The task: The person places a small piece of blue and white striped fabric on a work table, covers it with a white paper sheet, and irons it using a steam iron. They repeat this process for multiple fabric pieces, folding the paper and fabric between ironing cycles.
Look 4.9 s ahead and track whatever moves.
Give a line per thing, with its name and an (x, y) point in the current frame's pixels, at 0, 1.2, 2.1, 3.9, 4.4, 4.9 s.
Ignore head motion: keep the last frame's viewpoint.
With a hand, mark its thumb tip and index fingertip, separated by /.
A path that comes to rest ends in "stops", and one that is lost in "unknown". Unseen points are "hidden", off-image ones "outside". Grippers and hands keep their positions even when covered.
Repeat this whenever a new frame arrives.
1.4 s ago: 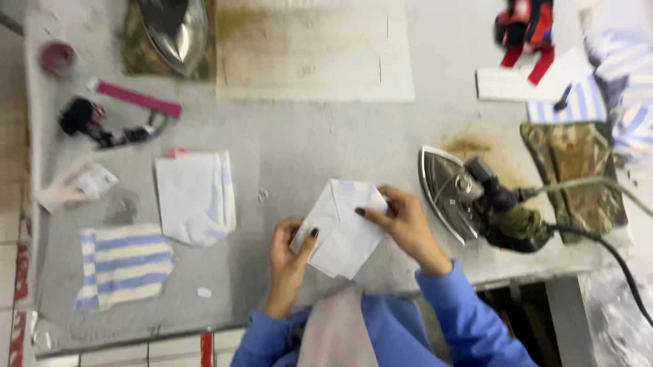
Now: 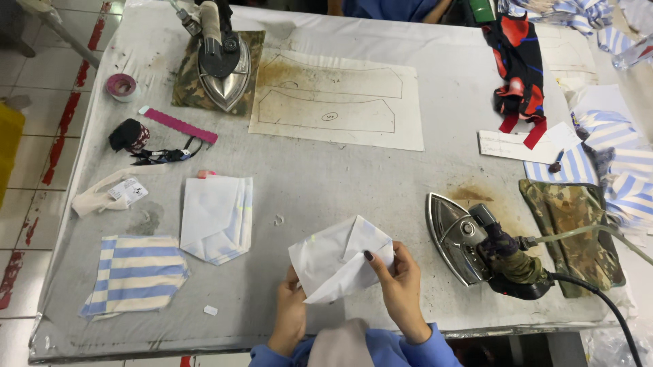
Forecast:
folded white paper packet with fabric: (340, 259) (310, 253) (214, 213) hidden hidden hidden
left hand: (319, 283)/(312, 262) (301, 271)/(294, 245) (236, 211)/(213, 186) unknown
right hand: (369, 254)/(374, 249) (349, 275)/(354, 261) (282, 231)/(287, 227) outside outside outside

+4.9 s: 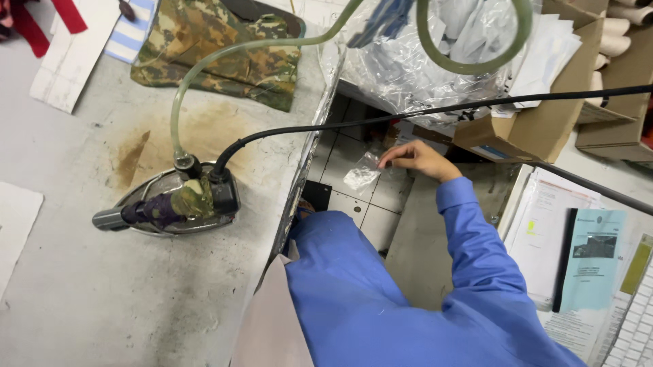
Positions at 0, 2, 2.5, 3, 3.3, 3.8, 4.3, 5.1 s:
small clear plastic bag: (362, 173) outside outside outside outside hidden hidden hidden
left hand: (132, 340)/(127, 332) outside outside outside outside outside outside outside

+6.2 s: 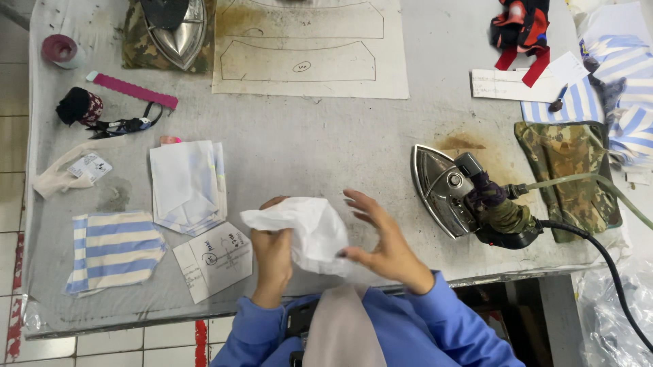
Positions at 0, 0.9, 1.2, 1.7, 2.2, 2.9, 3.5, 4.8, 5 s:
white paper sheet: (309, 234) (348, 191) (351, 171) (349, 194) (341, 200) (333, 197) (329, 203) (341, 193) (341, 193)
blue and white striped fabric piece: (115, 252) (115, 252) (115, 252) (115, 252) (115, 252) (115, 252) (124, 243) (332, 200) (332, 201)
left hand: (294, 218)/(285, 198) (307, 206)/(302, 190) (305, 210)/(299, 190) (293, 253)/(303, 241) (330, 176)/(325, 150) (315, 278)/(318, 259) (100, 246)/(80, 250) (303, 205)/(299, 188) (313, 209)/(316, 188)
right hand: (341, 240)/(352, 192) (352, 185)/(342, 183) (322, 175)/(324, 140) (348, 266)/(338, 240) (342, 171)/(343, 148) (356, 273)/(343, 262) (313, 262)/(305, 257) (370, 217)/(368, 197) (350, 219)/(356, 193)

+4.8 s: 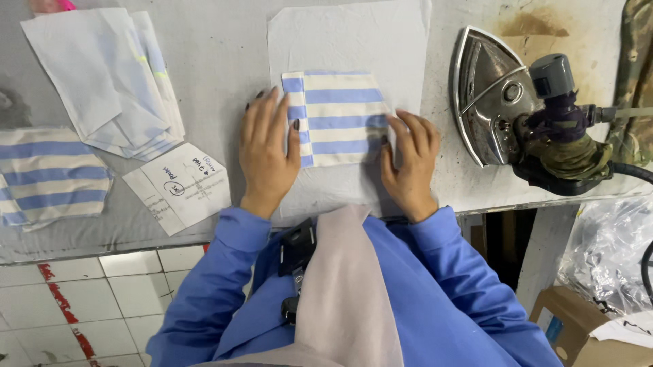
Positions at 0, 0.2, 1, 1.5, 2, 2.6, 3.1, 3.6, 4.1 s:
white card pocket template: (179, 188) (179, 188) (179, 188) (184, 182) (175, 193) (327, 173) (348, 117) (341, 112) (341, 113)
left hand: (293, 126)/(288, 99) (308, 131)/(312, 99) (301, 134)/(312, 103) (194, 188)/(136, 195) (153, 199)/(141, 206) (290, 170)/(288, 170) (303, 131)/(293, 120) (296, 121)/(273, 105) (296, 122)/(274, 108)
right hand: (386, 142)/(388, 115) (359, 143)/(370, 106) (377, 160)/(400, 118) (386, 159)/(404, 120) (391, 160)/(404, 126) (353, 176)/(352, 145) (384, 115)/(394, 103) (376, 112)/(388, 109) (373, 113)/(387, 112)

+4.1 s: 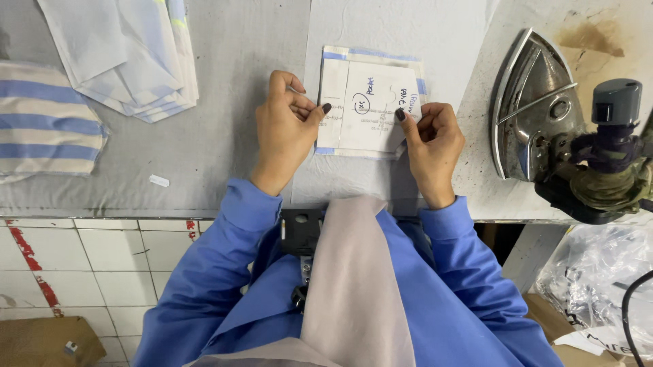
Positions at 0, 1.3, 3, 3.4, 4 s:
white paper sheet: (386, 94) (386, 94) (386, 94) (376, 103) (388, 131)
left hand: (321, 109)/(301, 91) (353, 141)/(399, 108) (335, 137)/(381, 111) (346, 135)/(371, 93) (373, 122)/(406, 92)
right hand: (404, 111)/(419, 113) (404, 115)/(419, 119) (428, 116)/(412, 94) (398, 24)/(402, 15) (379, 154)/(377, 124)

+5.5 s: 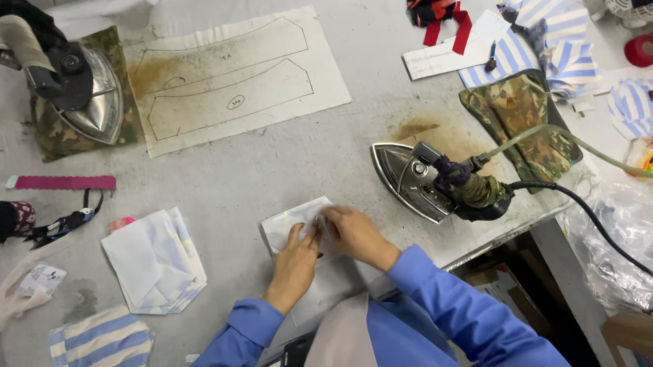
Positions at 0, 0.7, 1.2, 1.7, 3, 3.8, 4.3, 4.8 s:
white paper sheet: (308, 243) (318, 245) (310, 252) (317, 256) (310, 249) (308, 245) (307, 240) (302, 237)
steam iron with cloth-wrapped handle: (439, 183) (435, 184) (383, 226) (338, 190) (310, 190) stops
left hand: (311, 257)/(319, 229) (313, 253)/(313, 232) (312, 249)/(310, 234) (301, 262)/(310, 243) (325, 272)/(330, 262) (300, 256)/(292, 255) (305, 265)/(301, 257) (296, 252)/(287, 255)
right hand: (329, 226)/(320, 215) (412, 157)/(429, 154) (352, 222)/(368, 209) (298, 199)/(318, 185) (337, 245)/(338, 241) (341, 262)/(332, 262) (327, 244)/(324, 247) (309, 248)/(297, 237)

